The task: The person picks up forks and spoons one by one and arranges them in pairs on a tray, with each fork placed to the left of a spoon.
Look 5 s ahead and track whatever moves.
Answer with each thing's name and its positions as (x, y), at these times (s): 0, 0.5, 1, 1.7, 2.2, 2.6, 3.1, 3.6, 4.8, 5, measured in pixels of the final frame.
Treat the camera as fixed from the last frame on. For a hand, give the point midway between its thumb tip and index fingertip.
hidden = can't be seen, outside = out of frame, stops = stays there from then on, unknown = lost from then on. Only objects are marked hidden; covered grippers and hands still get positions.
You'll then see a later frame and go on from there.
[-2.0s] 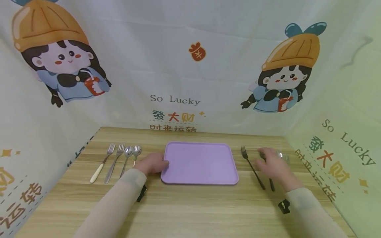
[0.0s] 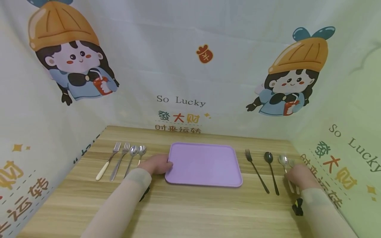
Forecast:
silver spoon with white handle: (288, 174) (289, 174) (287, 174) (286, 173) (286, 173) (282, 166) (258, 158) (242, 161) (232, 166) (231, 165)
right hand: (277, 174) (279, 174) (278, 174) (276, 173) (276, 173) (274, 168) (253, 161) (238, 163) (228, 166) (228, 167)

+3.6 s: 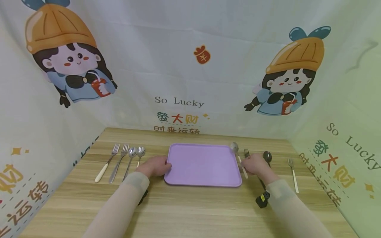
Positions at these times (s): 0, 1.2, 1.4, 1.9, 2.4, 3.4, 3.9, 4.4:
silver spoon with white handle: (240, 161) (231, 165) stops
right hand: (237, 163) (227, 166) (227, 167) (230, 165) (236, 163) (272, 165) (287, 170) (283, 174)

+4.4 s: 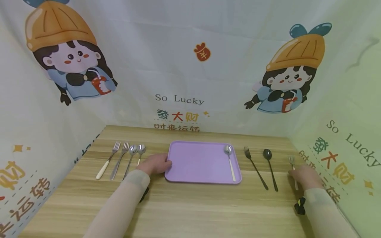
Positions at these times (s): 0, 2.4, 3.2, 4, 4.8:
small silver fork with white handle: (295, 173) (287, 165) (252, 157) (228, 163) (223, 165)
right hand: (283, 171) (277, 165) (245, 157) (224, 163) (221, 166)

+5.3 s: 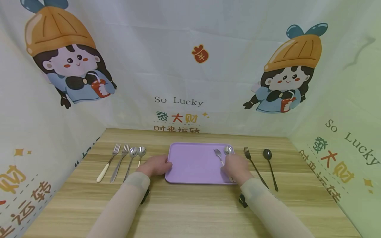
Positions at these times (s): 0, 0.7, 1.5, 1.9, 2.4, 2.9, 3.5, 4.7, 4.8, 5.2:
right hand: (220, 166) (219, 165) (221, 163) (221, 164) (235, 159) (257, 158) (262, 165) (259, 168) stops

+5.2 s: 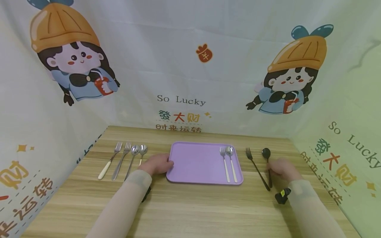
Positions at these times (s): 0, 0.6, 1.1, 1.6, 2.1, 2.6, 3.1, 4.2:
black spoon: (268, 167) (240, 162) (223, 165) (219, 163) stops
right hand: (260, 166) (234, 161) (218, 162) (214, 161) (214, 160) (214, 159) (218, 158) (246, 158)

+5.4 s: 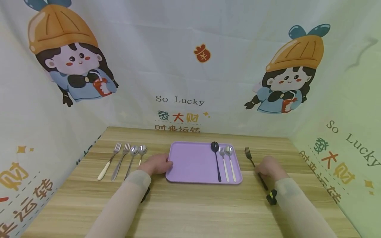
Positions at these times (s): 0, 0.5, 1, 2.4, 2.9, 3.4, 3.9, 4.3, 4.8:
black fork: (256, 168) (257, 169) (257, 168) (229, 157) (217, 162) (213, 162) (210, 162) stops
right hand: (250, 169) (250, 169) (250, 169) (223, 158) (213, 161) (209, 160) (208, 162) (210, 160) (219, 154)

